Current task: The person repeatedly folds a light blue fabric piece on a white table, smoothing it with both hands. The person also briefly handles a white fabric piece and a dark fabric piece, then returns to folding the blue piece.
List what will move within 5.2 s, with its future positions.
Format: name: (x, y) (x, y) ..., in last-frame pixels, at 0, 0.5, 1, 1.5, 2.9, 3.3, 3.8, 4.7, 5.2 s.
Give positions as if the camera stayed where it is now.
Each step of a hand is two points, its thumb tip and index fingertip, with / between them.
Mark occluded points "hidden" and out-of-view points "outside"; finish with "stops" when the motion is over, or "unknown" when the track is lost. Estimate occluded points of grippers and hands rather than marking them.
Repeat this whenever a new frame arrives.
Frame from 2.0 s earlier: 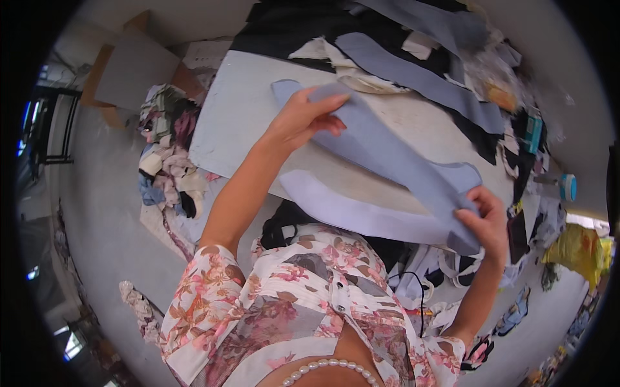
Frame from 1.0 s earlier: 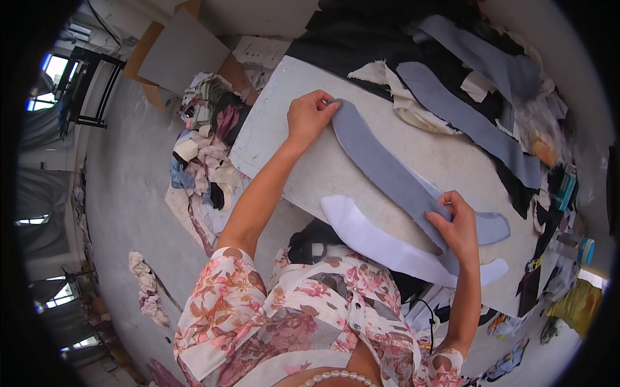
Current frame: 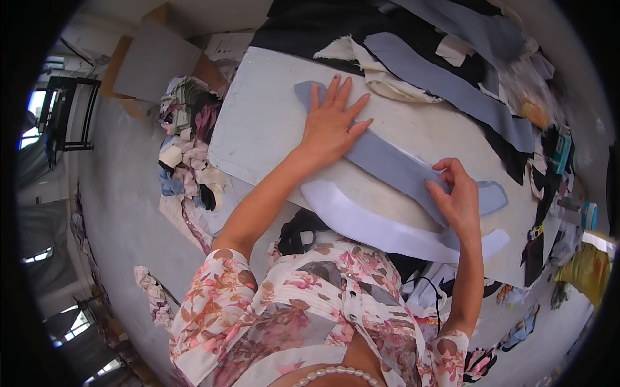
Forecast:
curved blue fabric strip: (392, 166) (391, 165) (405, 175) (384, 161) (382, 161) (380, 160) (396, 165) stops
sheer white interfacing strip: (387, 235) (387, 235) (387, 235) (387, 235) (387, 235) (387, 235) (387, 235) (394, 214) (414, 208)
left hand: (366, 122)/(367, 96) (372, 124)/(373, 97) (412, 166)/(422, 139) (439, 190)/(453, 159) (442, 193)/(456, 165) unknown
right hand: (429, 185)/(439, 170) (430, 179)/(439, 161) (455, 195)/(465, 178) (455, 192)/(466, 175) (497, 191)/(507, 180) (498, 177)/(490, 183) (407, 204)/(413, 198) (389, 191)/(391, 187) (434, 232)/(436, 189)

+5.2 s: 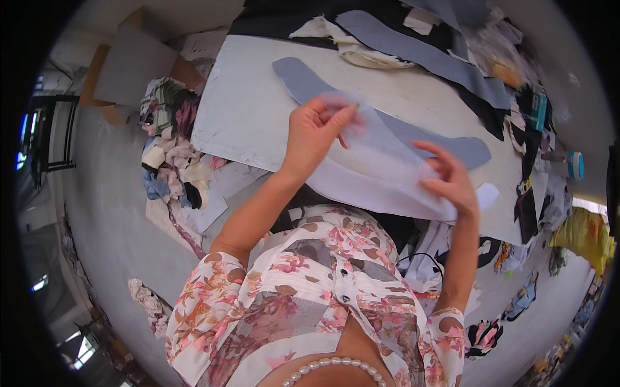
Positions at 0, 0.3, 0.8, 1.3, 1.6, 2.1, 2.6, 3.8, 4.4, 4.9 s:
sheer white interfacing strip: (399, 169) (438, 149) (364, 126) (368, 127) (369, 128) (373, 131) (378, 136) (363, 128) (363, 128) (373, 130)
left hand: (353, 111)/(356, 108) (363, 86)/(364, 87) (286, 73)/(281, 77) (287, 69)/(278, 65) (322, 78)/(319, 57) (351, 97)/(353, 73) (381, 119)/(388, 95) (423, 153)/(429, 118) stops
right hand: (423, 186)/(418, 146) (502, 195)/(508, 164) (422, 150)/(426, 128) (417, 143)/(420, 122) (418, 142)/(421, 121) (423, 143)/(429, 118) (433, 147)/(438, 121) (475, 157)/(486, 139) (484, 153)/(491, 145) (483, 112)/(481, 116)

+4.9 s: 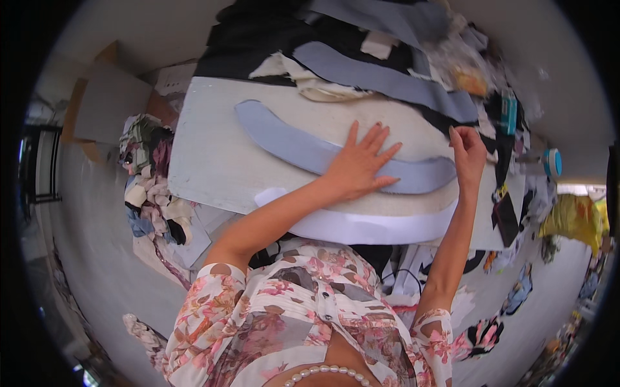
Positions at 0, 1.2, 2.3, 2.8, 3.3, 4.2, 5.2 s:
curved blue fabric strip: (387, 81) (397, 83) (403, 89) (401, 83) (459, 112) (323, 158) (332, 161)
left hand: (393, 180)/(397, 143) (312, 87)/(310, 79) (369, 49)/(367, 40) (386, 31)/(388, 28) (371, 52)/(370, 49) (246, 107)/(243, 110) (281, 113)/(279, 92)
right hand: (448, 128)/(447, 133) (332, 54)/(331, 55) (419, 95)/(417, 92) (398, 88)/(396, 67) (510, 175)/(522, 170) (367, 185)/(379, 172) (369, 174)/(375, 158)

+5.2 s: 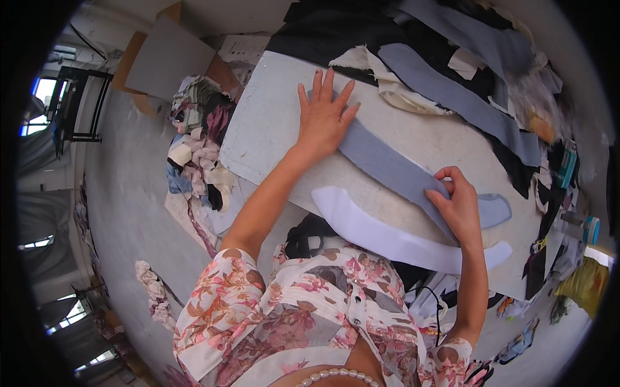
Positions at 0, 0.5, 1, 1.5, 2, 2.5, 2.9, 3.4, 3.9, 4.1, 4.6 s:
curved blue fabric strip: (395, 170) (401, 175) (410, 183) (392, 168) (388, 168) (386, 167) (384, 166) (396, 168) stops
sheer white interfacing strip: (397, 246) (397, 246) (397, 246) (397, 246) (397, 246) (397, 246) (397, 246) (397, 246) (384, 235) (402, 221) (408, 238)
left hand: (356, 110)/(357, 86) (377, 129)/(379, 104) (414, 167)/(424, 141) (445, 201)/(458, 169) unknown
right hand: (429, 194)/(439, 180) (438, 194)/(449, 176) (452, 198)/(463, 180) (466, 207)/(476, 189) (488, 210)/(501, 193) (502, 207)/(514, 194) (502, 191)/(498, 195) (359, 225)/(369, 210) (380, 206)/(380, 204) (408, 201)/(408, 196) (410, 238)/(422, 205)

